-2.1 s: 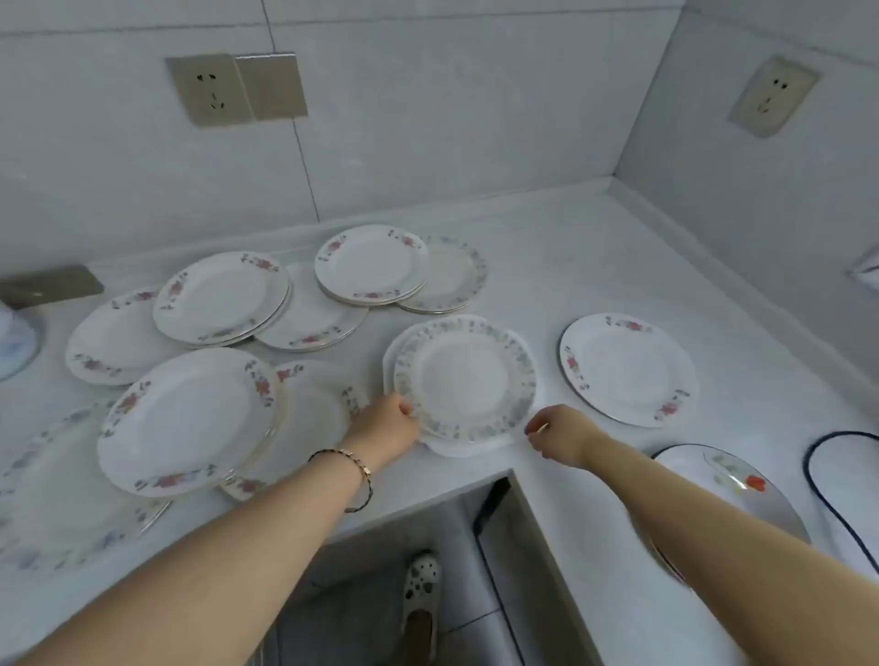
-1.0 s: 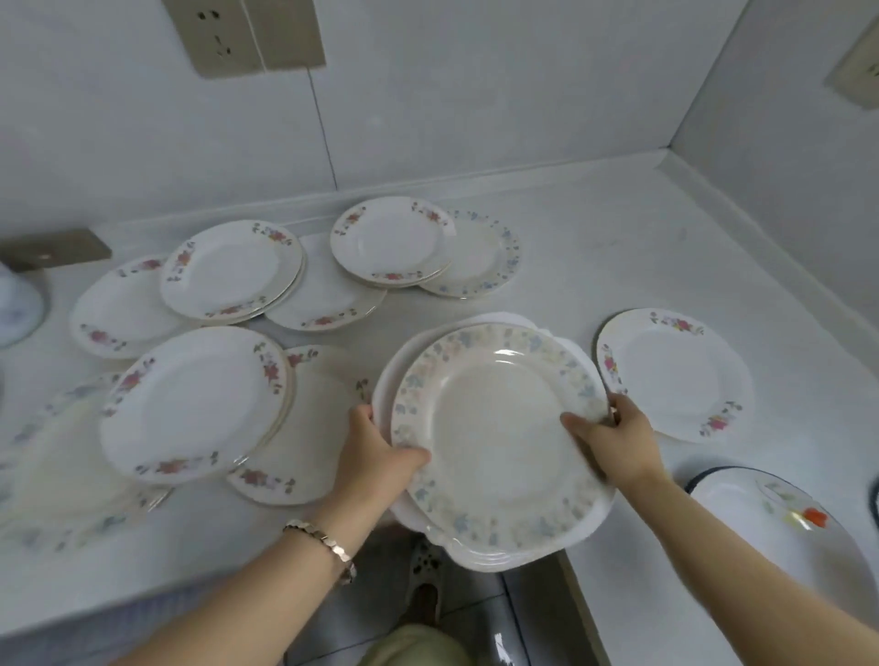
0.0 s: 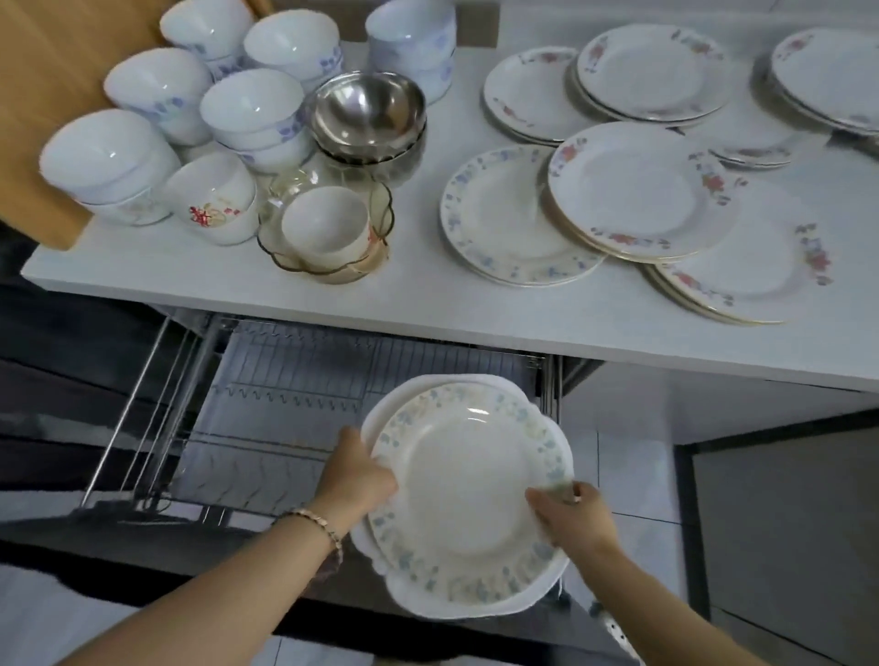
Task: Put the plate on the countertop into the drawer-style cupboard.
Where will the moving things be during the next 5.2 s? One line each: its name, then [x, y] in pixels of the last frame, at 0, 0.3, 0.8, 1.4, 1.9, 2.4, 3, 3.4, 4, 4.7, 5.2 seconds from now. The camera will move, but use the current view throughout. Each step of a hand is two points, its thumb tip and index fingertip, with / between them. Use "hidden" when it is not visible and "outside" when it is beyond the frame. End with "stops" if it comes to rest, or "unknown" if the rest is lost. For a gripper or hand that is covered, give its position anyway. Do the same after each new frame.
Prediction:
stack of pale floral and white scalloped plates: [467, 494] [433, 435] [465, 398] [465, 397] [481, 401] [495, 373] stops
stack of gold-rimmed pink floral plates: [641, 189] [641, 189] [641, 189] [641, 189] [641, 189] [641, 189] [643, 190] [649, 207] [471, 454] [471, 405] [477, 397]
left hand: [388, 477]/[375, 446] [380, 431]/[373, 408] [426, 394]/[418, 375] [377, 421]/[395, 388] [394, 407]/[399, 390] [437, 367]/[450, 364] [580, 206]/[557, 200] [556, 252]/[546, 225] [403, 503]/[414, 464] [412, 402]/[415, 393] [426, 393]/[421, 383]
right hand: [527, 496]/[551, 488] [485, 448]/[496, 451] [505, 422]/[520, 427] [474, 447]/[492, 450] [502, 448]/[513, 458] [497, 412]/[494, 406] [717, 212]/[718, 228] [714, 236]/[727, 221] [531, 476]/[546, 456] [511, 441]/[527, 442] [511, 447]/[526, 442]

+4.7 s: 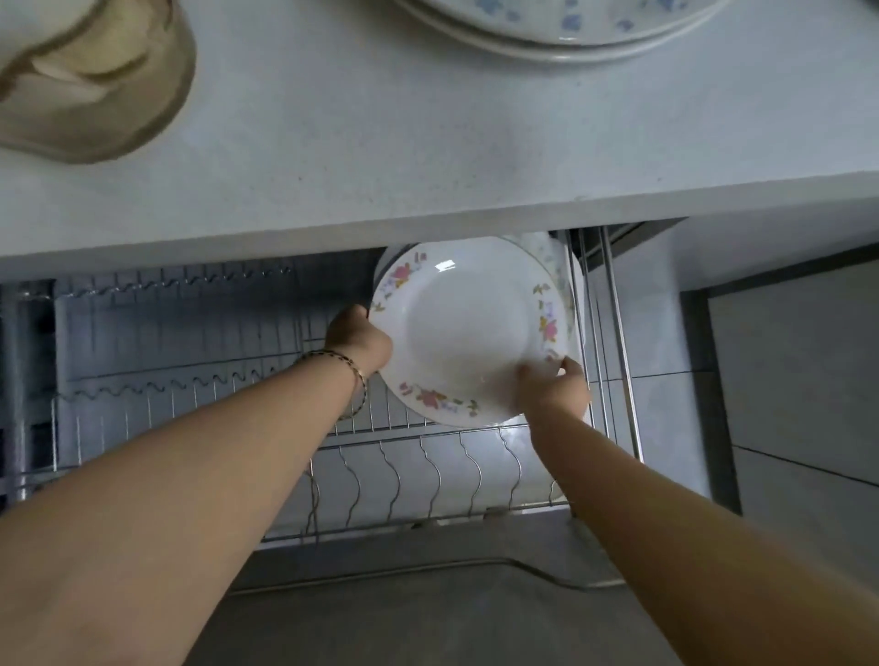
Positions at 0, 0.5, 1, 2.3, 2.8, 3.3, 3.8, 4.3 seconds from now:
stack of gold-rimmed pink floral plates: [470, 331] [477, 316] [455, 321] [509, 299] [509, 299] [509, 299] [509, 299] hidden
stack of blue floral plates: [563, 21] [563, 21] [563, 21] [563, 21] [533, 26] [594, 465] [472, 375] [469, 324]
left hand: [376, 344]/[378, 327] [394, 323]/[382, 309] [368, 342]/[371, 329] outside [428, 47]/[404, 18] outside/[488, 601] [385, 422]/[370, 397] [377, 348]/[378, 321]
right hand: [535, 363]/[552, 356] [536, 372]/[551, 356] [524, 366]/[535, 352] outside [745, 13]/outside [819, 576]/[805, 524] [566, 429]/[562, 413] [562, 379]/[547, 373]

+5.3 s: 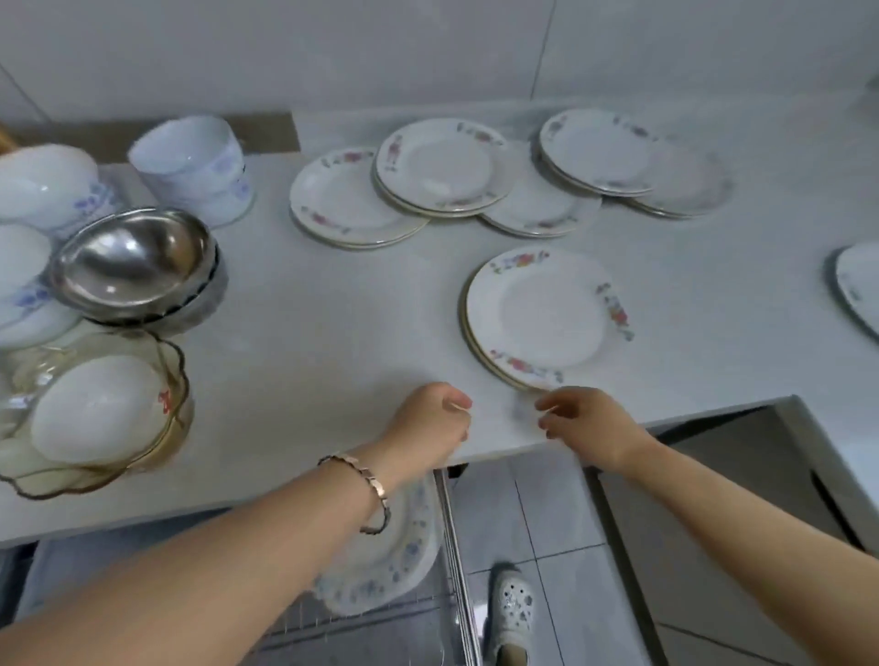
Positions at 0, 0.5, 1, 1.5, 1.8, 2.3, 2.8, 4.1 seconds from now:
stack of gold-rimmed pink floral plates: [547, 316] [540, 330] [493, 444] outside [356, 584] [360, 534] [362, 519] hidden
left hand: [461, 415]/[470, 404] [491, 344]/[467, 333] [423, 490]/[393, 458] outside [281, 594]/[273, 570] [293, 542]/[281, 508] [319, 569]/[313, 557] [684, 251]/[711, 253]
right hand: [543, 416]/[531, 406] [597, 308]/[604, 317] [564, 406]/[578, 408] [399, 653]/[422, 656] [416, 574]/[423, 574] [401, 571]/[401, 574] [407, 578]/[413, 553] [823, 266]/[793, 272]

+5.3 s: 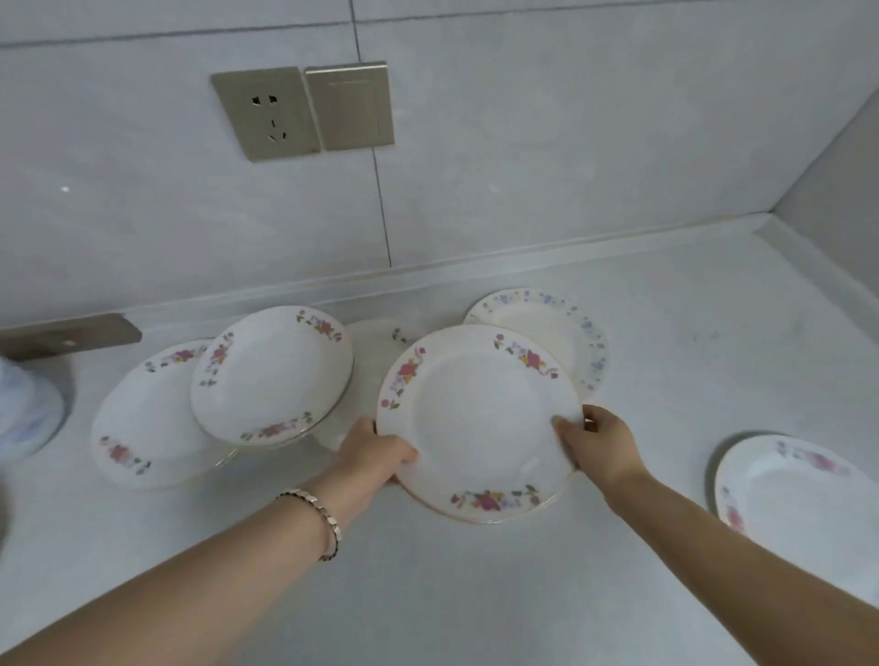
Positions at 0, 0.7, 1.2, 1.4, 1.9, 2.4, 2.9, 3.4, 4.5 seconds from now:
stack of gold-rimmed pink floral plates: [481, 422] outside outside outside outside outside outside stops
white pink floral plate: [803, 515] [803, 515] [803, 515] [803, 515] [803, 515] [803, 515] [803, 515] [803, 515] [805, 539]
left hand: [413, 455]/[398, 434] outside outside outside outside outside outside outside [721, 521]/[711, 506]
right hand: [556, 418]/[556, 416] outside outside outside outside outside outside outside outside

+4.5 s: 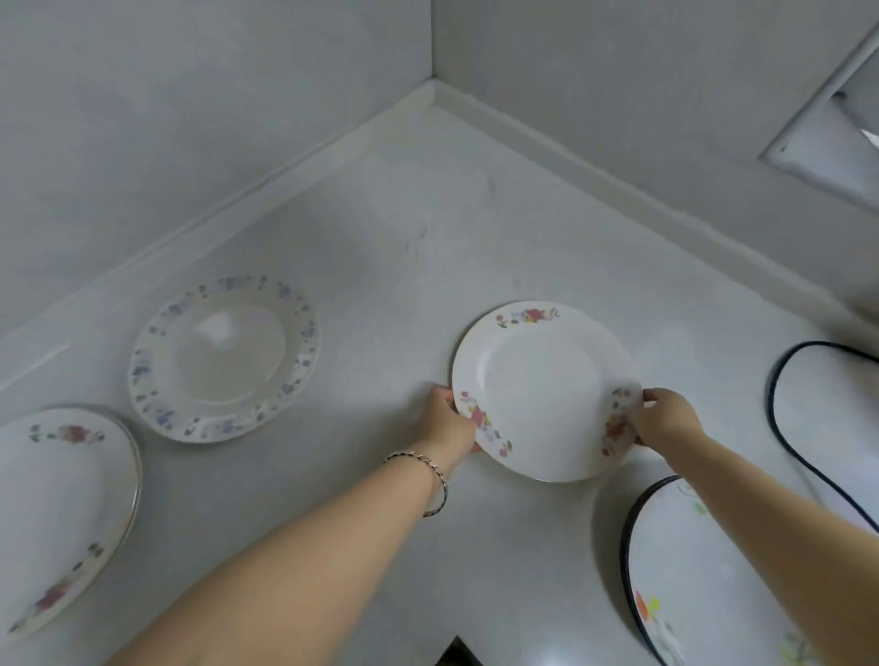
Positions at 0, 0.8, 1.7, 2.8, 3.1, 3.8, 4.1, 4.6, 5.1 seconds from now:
white pink floral plate: [547, 391] outside outside outside stops
black-rimmed plates with orange flowers: [714, 584] [714, 584] [714, 584] [714, 584] [714, 584] [714, 584] [723, 588] [575, 650] outside
left hand: [480, 419]/[473, 407] outside outside outside outside outside [650, 609]/[648, 587] outside/[486, 656] outside
right hand: [631, 413]/[625, 418] outside outside outside outside outside/[716, 607] [774, 583]/[752, 538] [675, 622]/[671, 566] outside

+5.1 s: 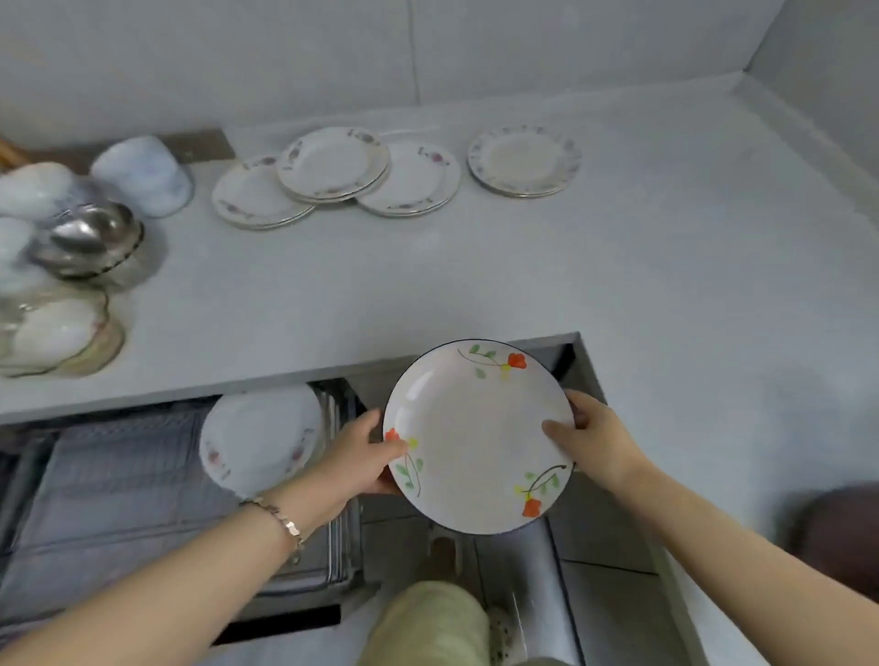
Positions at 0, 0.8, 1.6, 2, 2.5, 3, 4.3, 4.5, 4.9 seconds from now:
black-rimmed plates with orange flowers: [478, 437] [240, 454] [240, 422] [243, 411] stops
stack of small pink floral plates: [332, 163] [332, 163] [332, 163] [332, 163] [332, 163] [346, 172] [402, 328] [372, 400] [223, 506]
left hand: [412, 443]/[413, 419] [194, 462]/[209, 454] [212, 455]/[219, 441] [308, 385]/[325, 382] [373, 225]/[383, 224] [300, 170]/[287, 175] [327, 356]/[328, 335] [286, 450]/[290, 428] [85, 580]/[93, 547]
right hand: [549, 426]/[539, 402] [290, 453]/[295, 449] [298, 448]/[301, 448] [380, 388]/[380, 394] [464, 226]/[458, 230] [391, 159]/[401, 163] [447, 297]/[454, 301] [416, 373]/[426, 372] [254, 496]/[258, 495]

